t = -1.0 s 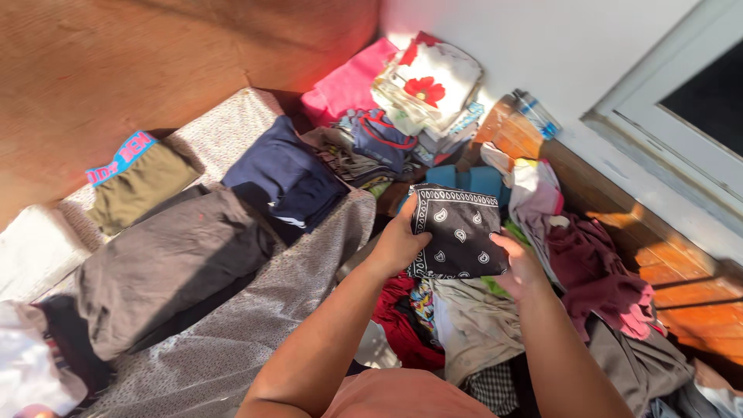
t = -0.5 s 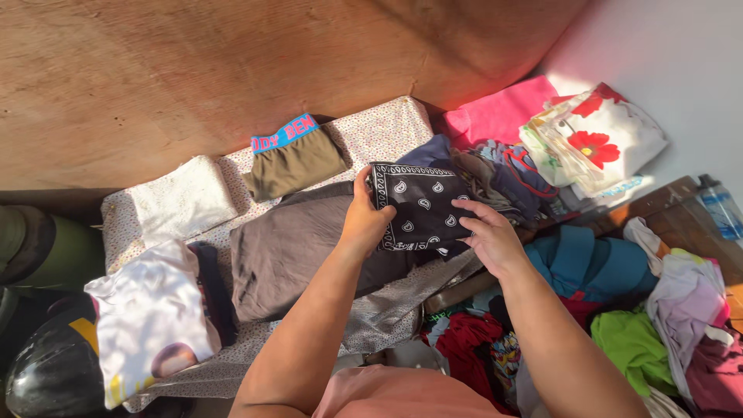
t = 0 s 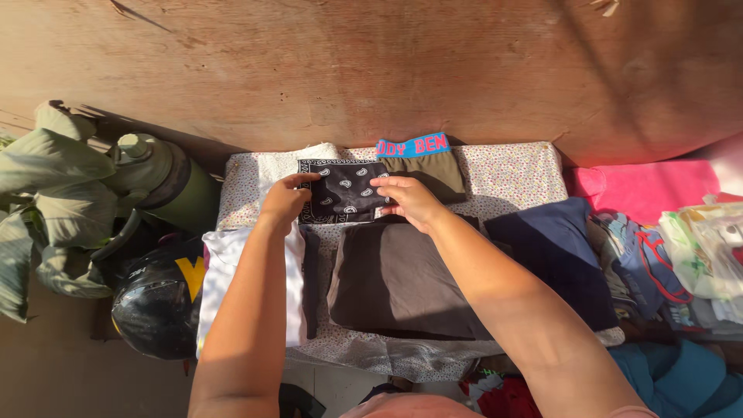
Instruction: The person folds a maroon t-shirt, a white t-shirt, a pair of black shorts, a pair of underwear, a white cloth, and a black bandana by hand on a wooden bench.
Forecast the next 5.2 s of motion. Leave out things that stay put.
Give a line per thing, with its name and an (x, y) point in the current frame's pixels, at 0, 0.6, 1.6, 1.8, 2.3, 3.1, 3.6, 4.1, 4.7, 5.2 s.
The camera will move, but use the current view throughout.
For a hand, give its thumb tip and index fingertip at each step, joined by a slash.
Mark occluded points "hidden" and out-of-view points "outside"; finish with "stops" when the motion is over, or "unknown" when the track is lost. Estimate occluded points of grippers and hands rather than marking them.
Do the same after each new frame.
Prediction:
black paisley bandana: (344, 192) (318, 175) hidden hidden hidden hidden hidden hidden hidden hidden
left hand: (310, 196)/(319, 178) (314, 167)/(312, 151) outside outside outside outside outside outside outside outside
right hand: (382, 190)/(372, 185) (353, 186)/(354, 171) outside outside outside unknown

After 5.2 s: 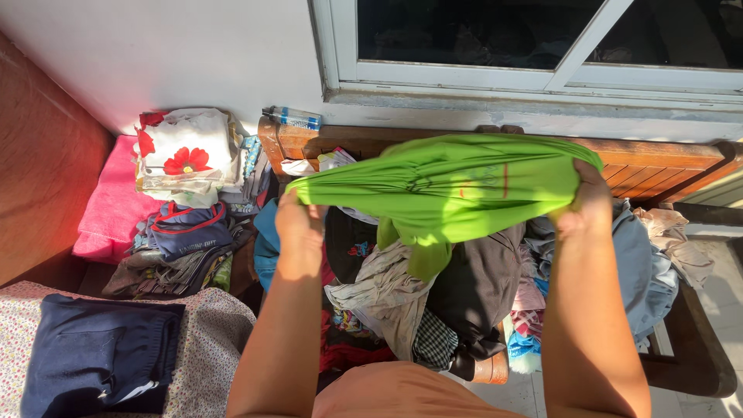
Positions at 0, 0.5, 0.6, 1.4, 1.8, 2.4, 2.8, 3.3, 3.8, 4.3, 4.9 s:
lime green t-shirt: (453, 192) (420, 236) (419, 240) (429, 238) (430, 240) (423, 258) (437, 252) (417, 254) (419, 249) (407, 252) (413, 234)
left hand: (295, 187)/(308, 180) (338, 218)/(330, 213) (367, 237)/(361, 229) (415, 250)/(405, 248) (362, 199)/(361, 204) (385, 214)/(381, 216) (388, 206)/(385, 211) (365, 235)/(364, 255) (377, 231)/(375, 228) (347, 210)/(362, 212) (362, 204)/(367, 189)
right hand: (574, 160)/(556, 147) (499, 230)/(521, 216) (468, 240)/(479, 227) (427, 253)/(435, 250) (516, 209)/(516, 220) (453, 235)/(463, 233) (404, 256)/(414, 247) (431, 253)/(432, 253) (406, 256)/(412, 253) (433, 229)/(434, 220) (450, 206)/(441, 202)

